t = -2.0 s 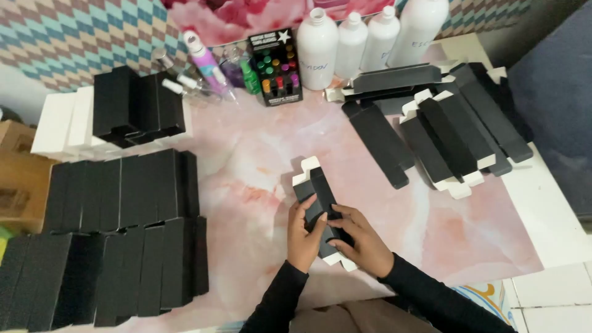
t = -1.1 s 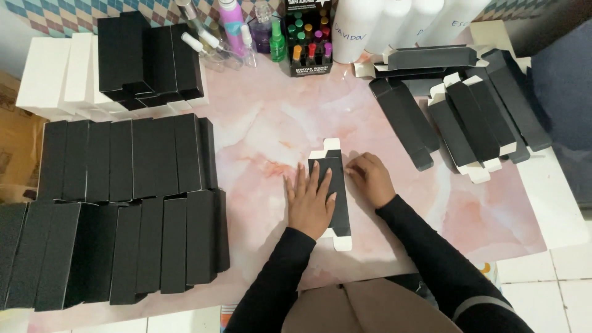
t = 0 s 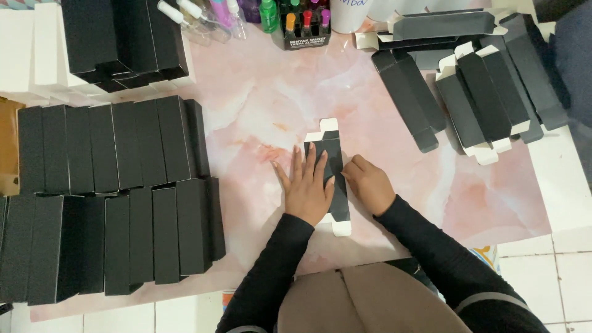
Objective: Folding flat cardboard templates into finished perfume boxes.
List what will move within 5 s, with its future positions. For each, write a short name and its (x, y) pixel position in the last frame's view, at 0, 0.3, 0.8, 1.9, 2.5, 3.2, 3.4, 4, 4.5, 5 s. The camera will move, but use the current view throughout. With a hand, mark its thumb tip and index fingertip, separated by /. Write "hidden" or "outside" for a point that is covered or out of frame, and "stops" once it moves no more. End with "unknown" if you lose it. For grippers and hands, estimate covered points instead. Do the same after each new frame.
black cardboard perfume box template: (327, 178) (327, 178) (326, 179) (326, 179) (324, 177) (327, 190) (327, 190) (326, 188) (325, 186) (326, 193)
left hand: (332, 177)/(324, 154) (333, 178)/(324, 154) (325, 179)/(323, 156) (316, 175)/(313, 154) (315, 176)/(313, 155) (304, 176)/(301, 150) (307, 178)/(295, 148) (294, 172)/(296, 144) (299, 171)/(296, 144) (310, 182)/(298, 155)
right hand: (343, 171)/(346, 174) (347, 192)/(347, 195) (352, 218)/(353, 219) (326, 158)/(328, 161) (331, 204)/(332, 205) (321, 184)/(325, 184) (311, 158)/(312, 157) (310, 172)/(313, 175) (314, 217)/(316, 219) (338, 198)/(341, 183)

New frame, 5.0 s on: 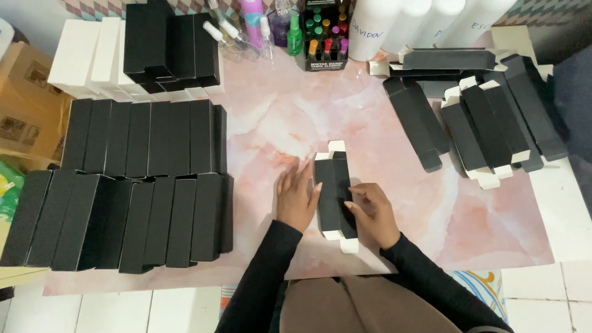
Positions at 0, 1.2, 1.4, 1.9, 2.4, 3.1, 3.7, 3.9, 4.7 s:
left hand: (321, 185)/(311, 159) (353, 200)/(344, 174) (352, 200)/(343, 174) (353, 200)/(344, 174) (352, 200)/(344, 174) (342, 196)/(336, 171) (330, 189)/(330, 166) stops
right hand: (346, 202)/(350, 189) (351, 154)/(355, 154) (352, 157)/(357, 158) (355, 172)/(360, 175) (356, 199)/(360, 202) (357, 215)/(360, 214) (336, 161)/(341, 161) (338, 173)/(343, 173) (341, 229)/(343, 230)

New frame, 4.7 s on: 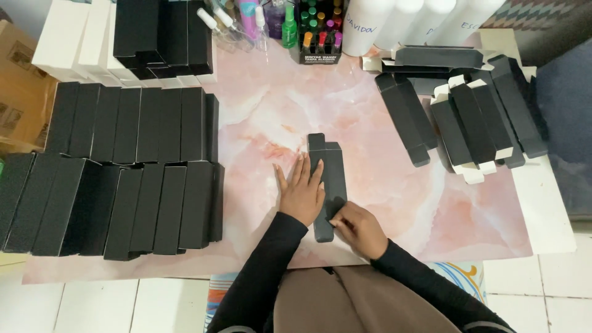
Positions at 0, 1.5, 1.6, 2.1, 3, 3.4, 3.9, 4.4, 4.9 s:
black cardboard perfume box template: (327, 187) (314, 187) (314, 188) (314, 187) (328, 202) (328, 165) (327, 161) (323, 164) (319, 164)
left hand: (321, 183)/(321, 161) (327, 183)/(321, 160) (326, 183)/(321, 160) (325, 182)/(322, 159) (326, 192)/(312, 160) (333, 143)/(323, 106) (331, 139)/(328, 109) (332, 135)/(322, 105) (325, 134)/(317, 105)
right hand: (331, 221)/(334, 222) (327, 153)/(332, 151) (328, 163)/(334, 164) (335, 219)/(339, 222) (334, 186)/(334, 150) (339, 138)/(344, 126) (336, 129)/(337, 116) (335, 130)/(338, 134) (340, 124)/(339, 130)

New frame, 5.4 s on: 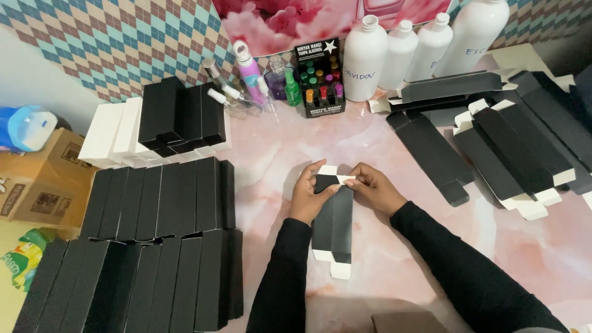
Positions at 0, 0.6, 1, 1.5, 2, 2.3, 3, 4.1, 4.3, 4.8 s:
black cardboard perfume box template: (333, 217) (341, 215) (340, 208) (336, 199) (338, 198) (338, 200) (340, 197) (335, 155) (325, 178) (327, 187)
left hand: (337, 186)/(325, 160) (331, 178)/(332, 187) (327, 168)/(332, 168) (326, 172)/(324, 154) (338, 185)/(314, 150) (331, 184)/(308, 149) (342, 193)/(316, 150) (336, 184)/(311, 152) (327, 175)/(316, 156) (322, 168)/(315, 155)
right hand: (346, 180)/(347, 180) (349, 176)/(350, 175) (353, 170)/(353, 171) (343, 180)/(351, 156) (343, 191)/(344, 155) (342, 184)/(352, 160) (357, 162)/(356, 170) (351, 172)/(350, 184) (339, 184)/(347, 198) (337, 193)/(338, 175)

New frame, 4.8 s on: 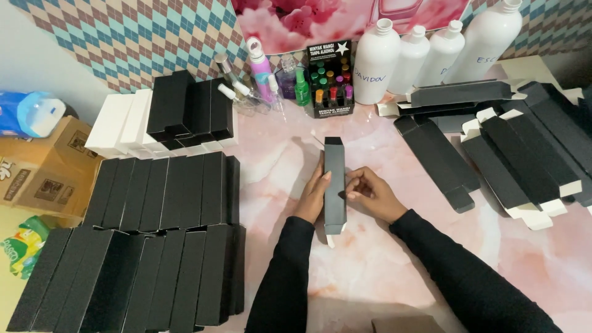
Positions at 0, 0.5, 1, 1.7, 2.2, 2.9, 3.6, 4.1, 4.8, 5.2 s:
black cardboard perfume box template: (335, 188) (341, 200) (350, 222) (352, 222) (343, 195) (351, 191) (338, 179) (348, 185) (345, 203) (347, 207)
left hand: (333, 168)/(325, 155) (345, 184)/(344, 171) (347, 190)/(343, 179) (343, 176)/(346, 170) (328, 168)/(327, 153) (352, 185)/(352, 193) (338, 174)/(328, 158) (354, 187)/(349, 166) (347, 184)/(343, 170) (350, 192)/(328, 153)
right hand: (344, 194)/(346, 176) (352, 173)/(359, 185) (354, 176)/(353, 174) (356, 177)/(357, 172) (358, 174)/(362, 178) (358, 178)/(375, 164) (354, 179)/(355, 187) (353, 184)/(360, 181) (367, 168)/(366, 170) (353, 173)/(352, 162)

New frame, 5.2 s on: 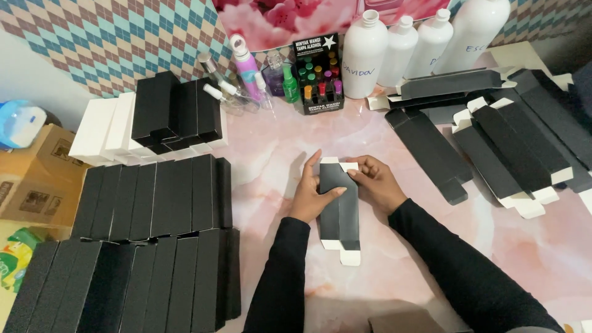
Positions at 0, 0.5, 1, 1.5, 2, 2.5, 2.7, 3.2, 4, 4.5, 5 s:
black cardboard perfume box template: (339, 205) (336, 211) (339, 211) (324, 161) (350, 208) (351, 207) (351, 209) (353, 211) (354, 210) (350, 210) (345, 191)
left hand: (342, 190)/(318, 151) (336, 178)/(329, 179) (340, 182)/(335, 176) (319, 167)/(316, 161) (347, 197)/(340, 173) (339, 182)/(329, 158) (341, 182)/(337, 178) (339, 182)/(336, 169) (341, 181)/(340, 189) (338, 182)/(338, 166) (336, 180)/(322, 156)
right hand: (344, 170)/(342, 159) (347, 175)/(348, 164) (349, 177)/(354, 168) (359, 166)/(370, 165) (344, 177)/(341, 157) (347, 174)/(350, 173) (347, 173)/(350, 173) (342, 177)/(340, 166) (347, 174)/(348, 174) (346, 173)/(344, 172) (362, 159)/(364, 168)

